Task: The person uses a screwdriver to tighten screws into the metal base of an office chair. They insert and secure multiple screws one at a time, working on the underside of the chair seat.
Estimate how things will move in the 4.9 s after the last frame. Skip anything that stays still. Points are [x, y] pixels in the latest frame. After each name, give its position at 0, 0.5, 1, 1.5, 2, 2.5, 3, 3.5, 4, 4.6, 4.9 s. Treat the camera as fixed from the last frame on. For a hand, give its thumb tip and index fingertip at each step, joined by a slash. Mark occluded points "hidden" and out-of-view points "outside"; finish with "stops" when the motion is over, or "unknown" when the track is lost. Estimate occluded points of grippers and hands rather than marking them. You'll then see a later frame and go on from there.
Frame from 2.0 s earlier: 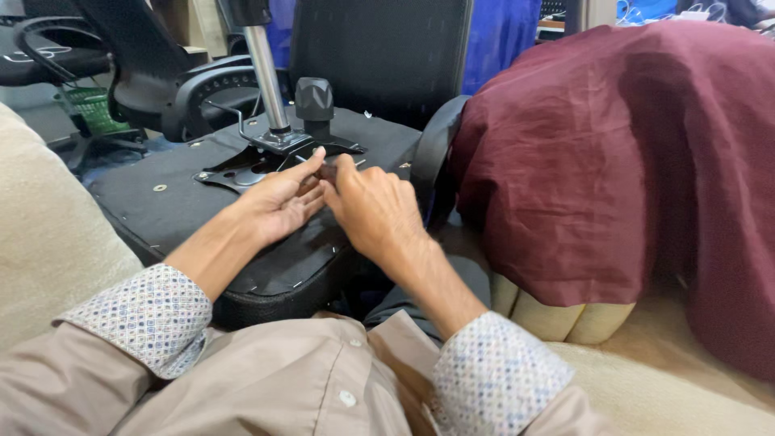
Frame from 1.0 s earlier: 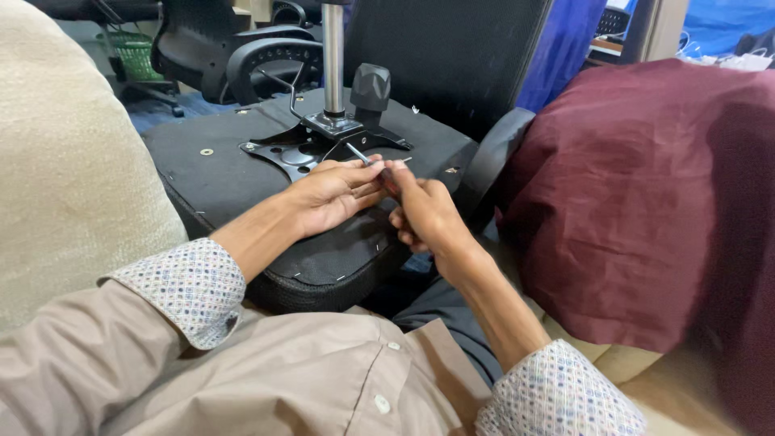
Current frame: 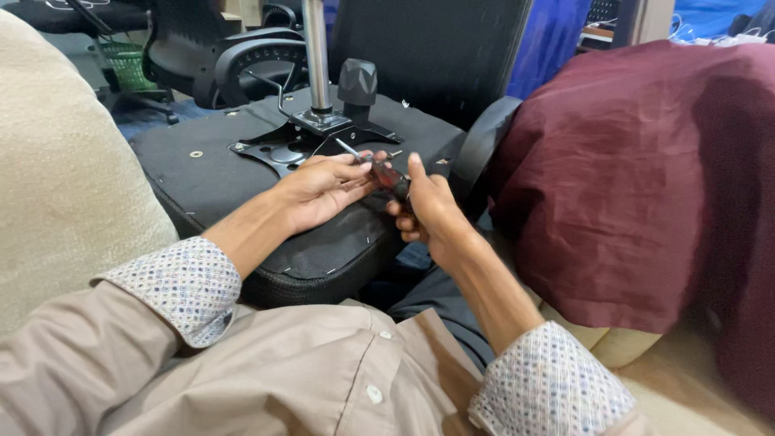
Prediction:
red and black screwdriver: [383, 172] [379, 173] [373, 164] [368, 161] [371, 155] [373, 156] [373, 159] [371, 153] [367, 160] [372, 165] [368, 148]
left hand: [368, 160]/[380, 156] [365, 164]/[371, 159] [363, 158]/[377, 161] [363, 149]/[377, 156] [359, 139]/[374, 154] [361, 143]/[372, 156] [363, 146]/[371, 159] [358, 139]/[369, 154] [359, 147]/[370, 156] [364, 164]/[377, 160] [351, 137]/[363, 150]
right hand: [413, 156]/[394, 191] [397, 162]/[384, 193] [374, 162]/[381, 174] [370, 165]/[377, 170] [367, 165]/[391, 155] [375, 167]/[391, 162] [370, 166]/[390, 166] [373, 166]/[391, 159] [373, 163]/[386, 175] [383, 156]/[379, 178] [365, 162]/[379, 139]

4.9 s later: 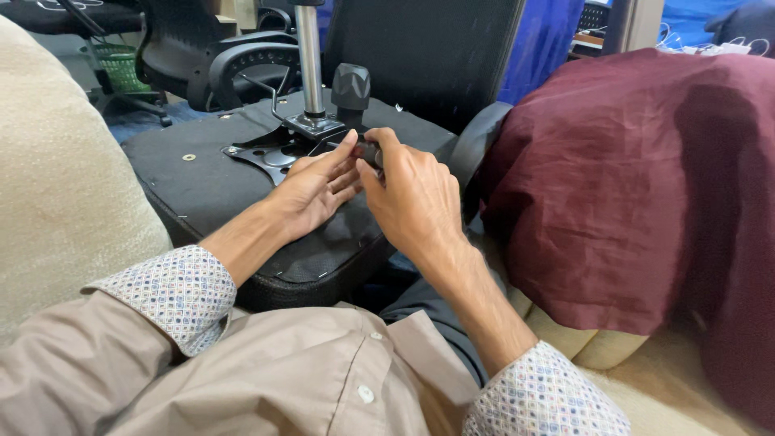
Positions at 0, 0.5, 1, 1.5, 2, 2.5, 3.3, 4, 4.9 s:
red and black screwdriver: [364, 151] [362, 153] [364, 153] [366, 152] [367, 161] [369, 168] [371, 168] [367, 164] [367, 163]
left hand: [348, 140]/[360, 153] [349, 137]/[360, 155] [349, 135]/[356, 152] [350, 140]/[361, 155] [351, 141]/[361, 159] [357, 146]/[370, 162] [360, 158]/[380, 162] [354, 141]/[366, 159] [353, 145]/[367, 161]
right hand: [361, 165]/[376, 142] [357, 164]/[369, 147] [355, 159]/[366, 143] [361, 158]/[374, 147] [358, 171]/[376, 154] [368, 180]/[375, 149] [376, 180]/[394, 172] [373, 180]/[380, 148] [373, 179]/[385, 143]

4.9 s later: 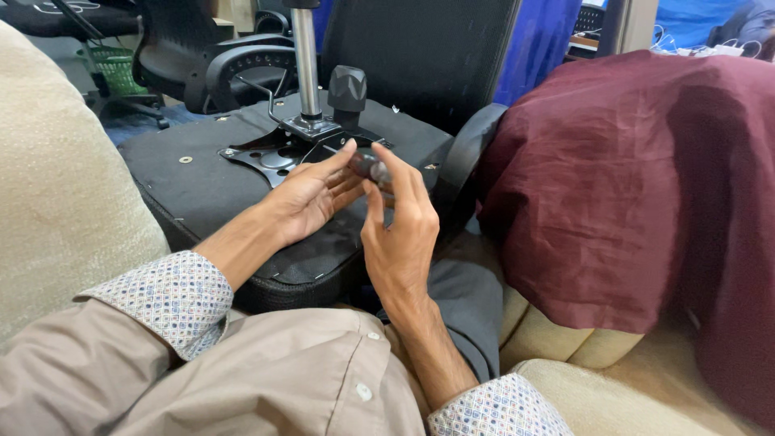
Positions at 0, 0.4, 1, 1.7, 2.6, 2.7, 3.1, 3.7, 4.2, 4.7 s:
red and black screwdriver: [362, 163] [370, 165] [362, 164] [381, 159] [434, 170] [436, 171] [417, 162] [365, 130] [308, 131] [294, 110]
small metal screw: hidden hidden hidden hidden [379, 185] [381, 189] [351, 183] [306, 173] [269, 165] [267, 166]
left hand: [349, 145]/[363, 162] [353, 149]/[368, 160] [348, 142]/[363, 161] [361, 154]/[383, 173] [377, 186]/[375, 179] [378, 189]/[372, 184] [292, 158]/[294, 153] [279, 154]/[277, 156] [258, 155]/[263, 156] [267, 174]/[268, 155]
right hand: [368, 180]/[379, 143] [369, 180]/[391, 144] [368, 183]/[377, 152] [389, 175]/[402, 145] [440, 171]/[471, 162] [439, 170]/[472, 160] [419, 157]/[454, 143] [374, 113]/[411, 93] [309, 114]/[336, 91] [281, 115]/[304, 98]

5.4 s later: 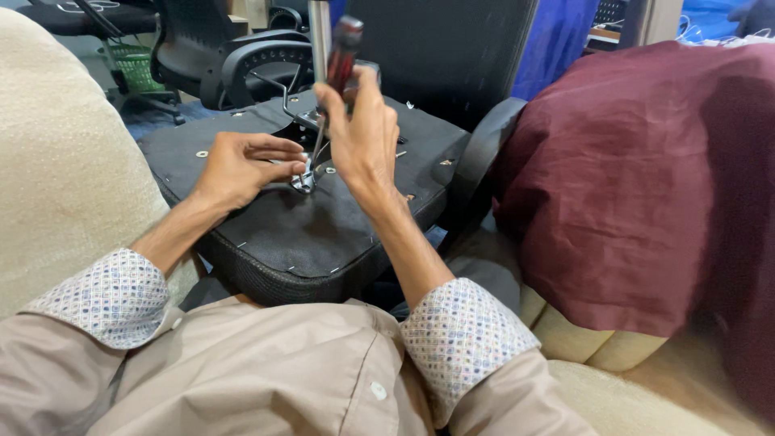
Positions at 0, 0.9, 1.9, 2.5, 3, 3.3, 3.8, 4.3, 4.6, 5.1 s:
red and black screwdriver: [332, 94] [318, 88] [312, 89] [305, 93] [306, 92] [309, 93] [313, 96] [311, 93] [314, 93] [309, 97]
left hand: [298, 166]/[300, 151] [308, 181]/[306, 161] [315, 164]/[310, 154] [310, 150]/[310, 134] [311, 151]/[314, 139] [310, 148]/[310, 138] [314, 152]/[306, 136] [311, 150]/[312, 132] [309, 148]/[315, 134] [311, 149]/[308, 140]
right hand: [321, 87]/[337, 80] [306, 81]/[330, 63] [292, 79]/[318, 75] [276, 99]/[319, 71] [286, 98]/[317, 75] [288, 93]/[319, 74] [288, 102]/[324, 84] [295, 93]/[314, 73] [294, 87]/[318, 72] [286, 95]/[314, 81]

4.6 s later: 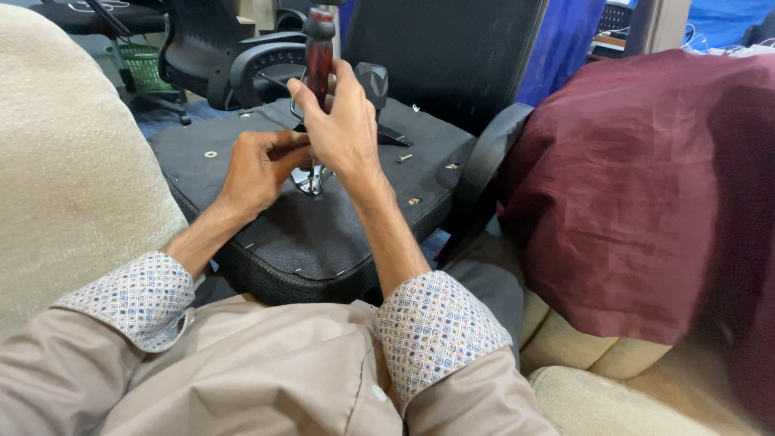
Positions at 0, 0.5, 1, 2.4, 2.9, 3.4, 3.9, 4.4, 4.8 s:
right hand: [296, 89]/[321, 73] [287, 97]/[317, 83] [294, 104]/[321, 90] [292, 89]/[324, 55] [287, 89]/[320, 71] [293, 99]/[328, 86] [290, 106]/[319, 90] [295, 99]/[324, 80] [306, 95]/[318, 72]

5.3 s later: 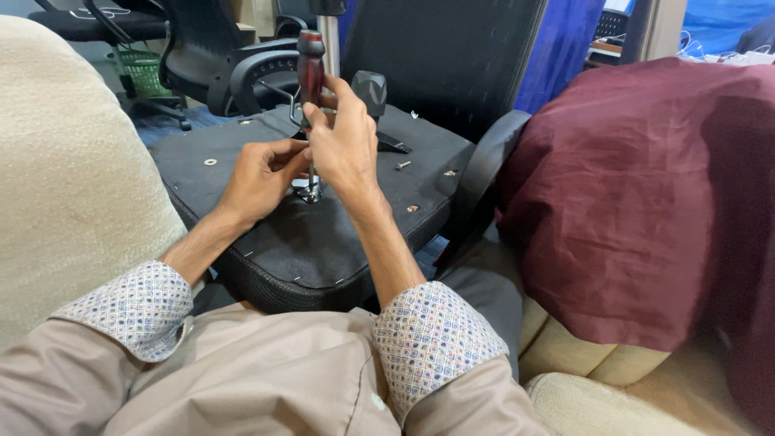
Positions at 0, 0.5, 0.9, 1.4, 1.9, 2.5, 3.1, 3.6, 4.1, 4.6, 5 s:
red and black screwdriver: [310, 111] [312, 110] [313, 111] [310, 111] [317, 114] [315, 113] [316, 115] [316, 115] [312, 115] [309, 113] [324, 120]
right hand: [305, 103]/[321, 79] [308, 104]/[321, 78] [299, 96]/[321, 71] [297, 100]/[318, 70] [300, 94]/[323, 77] [307, 102]/[324, 79] [308, 107]/[331, 79] [304, 104]/[326, 78] [299, 100]/[321, 72] [304, 101]/[324, 76] [297, 123]/[326, 122]

